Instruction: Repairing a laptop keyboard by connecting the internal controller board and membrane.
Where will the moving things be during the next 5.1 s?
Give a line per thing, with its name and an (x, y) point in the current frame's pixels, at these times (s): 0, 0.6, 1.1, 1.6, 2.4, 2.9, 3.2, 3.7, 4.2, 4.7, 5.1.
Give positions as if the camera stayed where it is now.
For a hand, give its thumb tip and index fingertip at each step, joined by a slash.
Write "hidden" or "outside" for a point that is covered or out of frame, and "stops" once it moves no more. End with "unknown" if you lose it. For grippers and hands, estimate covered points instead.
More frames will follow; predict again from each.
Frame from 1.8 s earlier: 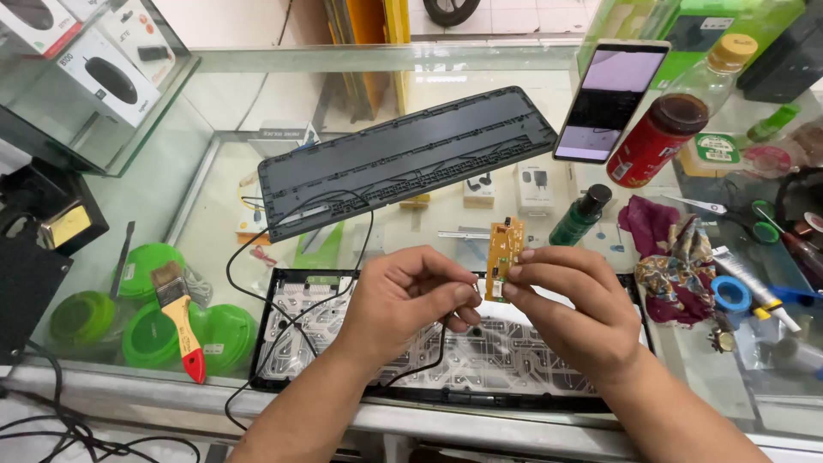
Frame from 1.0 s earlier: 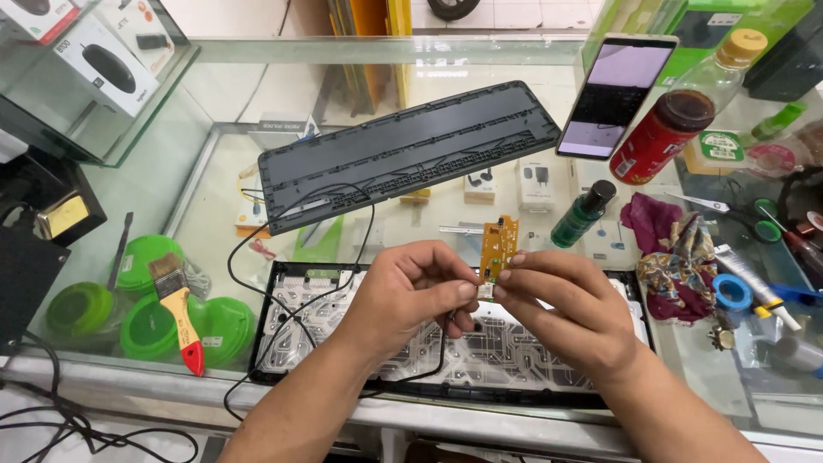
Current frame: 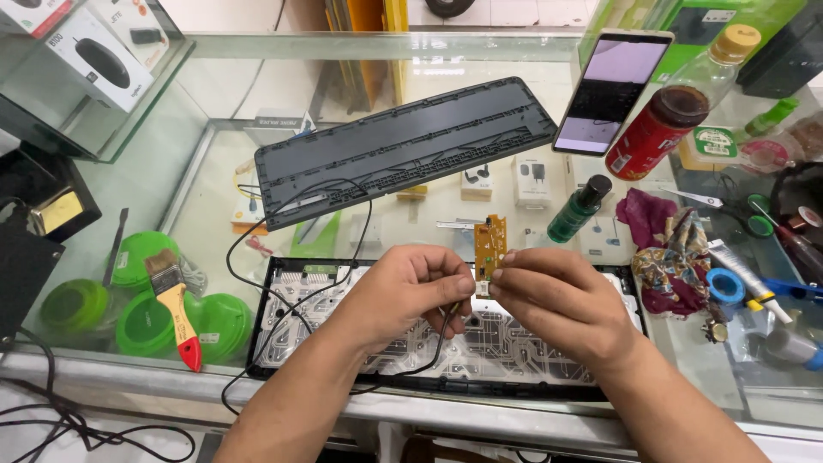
small keyboard controller circuit board: (490, 250) (487, 241) (491, 226) (491, 228) (482, 229) (481, 234) (482, 230) (484, 225) (430, 217) (259, 381) (243, 417)
black keyboard cable: (292, 309) (287, 311) (286, 310) (288, 311) (286, 311) (289, 314) (288, 312) (288, 316) (404, 354) (316, 305) (317, 298)
left hand: (476, 284)/(473, 291) (466, 270)/(469, 265) (464, 259)/(466, 252) (460, 255)/(464, 255) (459, 262)/(464, 254) (466, 266)/(468, 265) (466, 266)/(467, 264) (470, 262)/(471, 259) (427, 261)/(431, 246) (232, 408)/(244, 406) (222, 444)/(254, 418)
right hand: (492, 289)/(495, 299) (511, 266)/(494, 248) (491, 255)/(491, 252) (492, 256)/(490, 254) (491, 251)/(482, 247) (486, 252)/(484, 259) (485, 253)/(483, 263) (487, 250)/(483, 258) (494, 252)/(483, 225) (444, 350)/(436, 280) (441, 375)/(435, 280)

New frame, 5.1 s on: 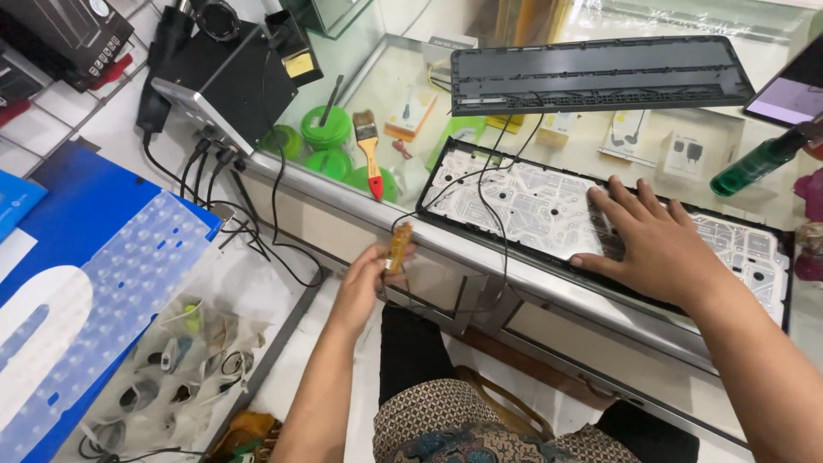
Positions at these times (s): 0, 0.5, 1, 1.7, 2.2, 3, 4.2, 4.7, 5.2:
small keyboard controller circuit board: (399, 248) (361, 198) (393, 192) (474, 158) (511, 183) (509, 189) (508, 192) (517, 175) (576, 171)
black keyboard cable: (481, 177) (454, 172) (472, 160) (462, 203) (420, 192) (492, 121) (484, 122) (493, 113) (464, 168)
translucent keyboard membrane sheet: (592, 226) (584, 229) (620, 265) (642, 280) (634, 288) stops
black keyboard frame with keys: (592, 229) (583, 233) (620, 269) (642, 286) (634, 291) stops
left hand: (381, 260)/(405, 253) (343, 216)/(353, 215) (373, 206)/(385, 207) (449, 169)/(448, 168) (486, 177)/(488, 181) (494, 175)/(502, 172) (490, 176)/(500, 176) (498, 160)/(506, 162) (480, 194)/(504, 179)
right hand: (574, 262)/(591, 188) (523, 278)/(551, 179) (559, 314)/(578, 207) (573, 307)/(591, 214) (539, 181)/(528, 173) (536, 195)/(528, 184) (531, 194)/(525, 188) (548, 173)/(526, 163) (576, 176)/(579, 167)

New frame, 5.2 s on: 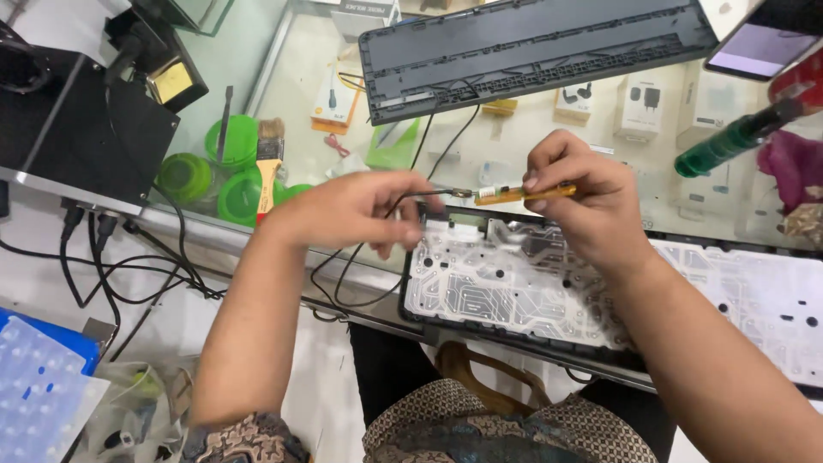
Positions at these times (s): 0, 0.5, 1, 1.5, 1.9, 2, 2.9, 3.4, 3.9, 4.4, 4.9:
small keyboard controller circuit board: (525, 194) (605, 185) (796, 212) (529, 261) (592, 252) (568, 245) (446, 211) (457, 205) (462, 204) stops
black keyboard cable: (392, 208) (296, 164) (497, 47) (545, 174) (592, 167) (624, 160) (589, 151) (496, 90) (480, 155) (476, 166) (478, 166)
left hand: (417, 239)/(443, 210) (315, 166)/(338, 178) (519, 49)/(537, 80) (558, 114)/(663, 56) (521, 199)/(487, 186) (556, 211)/(535, 180) (421, 211)/(432, 195) (429, 199)/(434, 191) (437, 200)/(441, 191) stops
right hand: (525, 200)/(527, 190) (593, 186)/(613, 176) (757, 197)/(790, 196) (555, 251)/(531, 242) (597, 264)/(585, 238) (597, 277)/(585, 272) (454, 218)/(462, 184) (473, 214)/(501, 146) (501, 204)/(497, 187) (499, 204)/(495, 196) (497, 205)/(495, 198)

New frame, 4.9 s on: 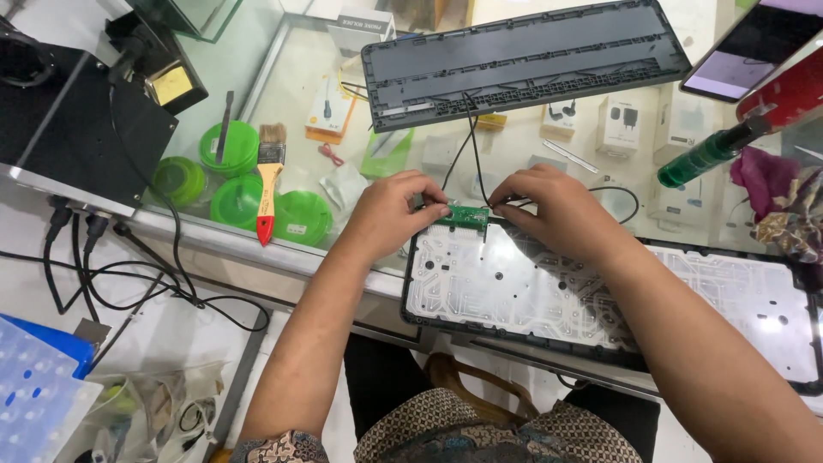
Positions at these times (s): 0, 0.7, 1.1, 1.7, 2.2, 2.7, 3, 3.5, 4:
small keyboard controller circuit board: (464, 216) (463, 220) (474, 198) (569, 146) (628, 123) (628, 145) (595, 162) (531, 193) hidden
black keyboard cable: (480, 174) (471, 176) (484, 161) (483, 110) (496, 77) (494, 79) (484, 79) (533, 99) (482, 102)
translucent keyboard membrane sheet: (602, 296) (602, 296) (602, 296) (602, 296) (602, 284) (603, 284) (608, 272) (601, 267) (451, 246)
left hand: (442, 210)/(444, 200) (441, 212)/(444, 206) (443, 188)/(456, 170) (447, 246)/(448, 234) (458, 222)/(467, 214) (486, 253)/(481, 205) (526, 259)/(520, 221) (527, 246)/(532, 229) (325, 276)/(325, 245)
right hand: (498, 211)/(496, 204) (485, 214)/(485, 210) (503, 198)/(506, 193) (600, 157)/(603, 146) (668, 135)/(670, 138) (667, 156)/(668, 161) (622, 180)/(621, 169) (577, 192)/(578, 175) outside

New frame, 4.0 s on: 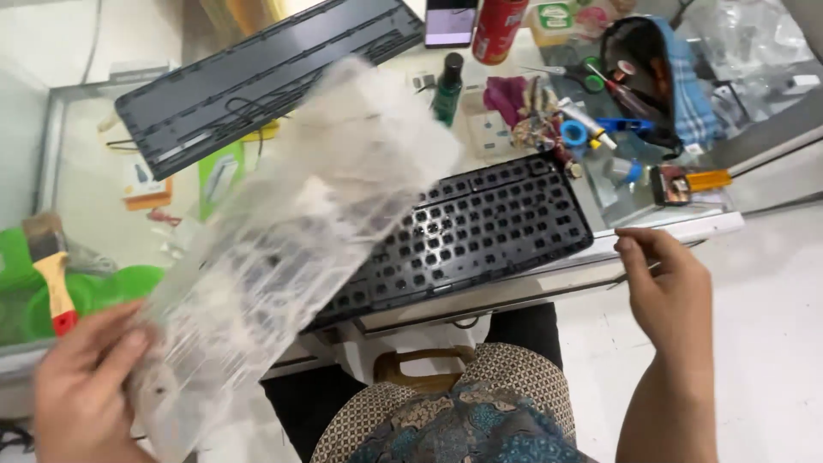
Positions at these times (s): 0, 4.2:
dark gray keyboard back cover: (267, 80) (245, 89)
left hand: (152, 336)/(142, 305) (193, 200)/(184, 161)

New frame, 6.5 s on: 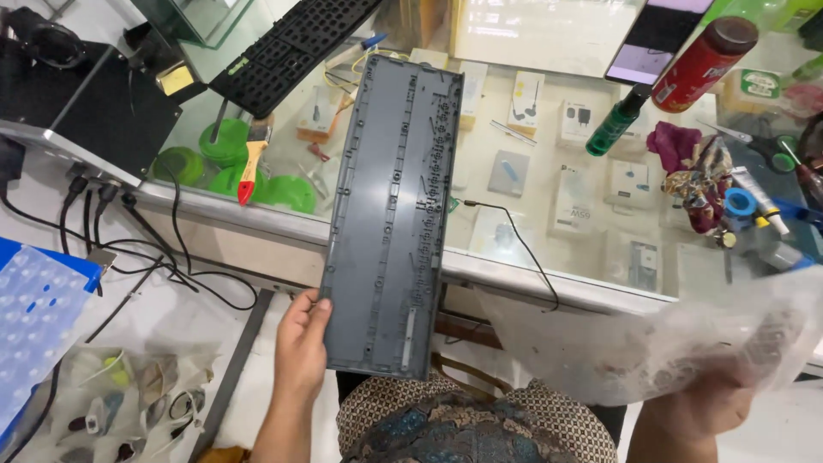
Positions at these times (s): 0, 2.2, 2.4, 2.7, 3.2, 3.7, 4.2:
small keyboard controller circuit board: (451, 203) hidden (666, 199) (699, 202) (618, 192) stops
black keyboard cable: (525, 251) hidden (615, 249) (620, 248) (638, 277) stops
translucent keyboard membrane sheet: (656, 334) hidden (754, 258) (788, 269) (786, 424) (509, 362) (396, 279)
dark gray keyboard back cover: (392, 216) (443, 225) (443, 225) (437, 220) stops
left hand: (325, 301)/(333, 302) (529, 306)/(501, 315) (536, 309)/(530, 320) (464, 318)/(466, 339) (567, 426)/(611, 394) (422, 334)/(411, 288) (268, 270)/(254, 244)

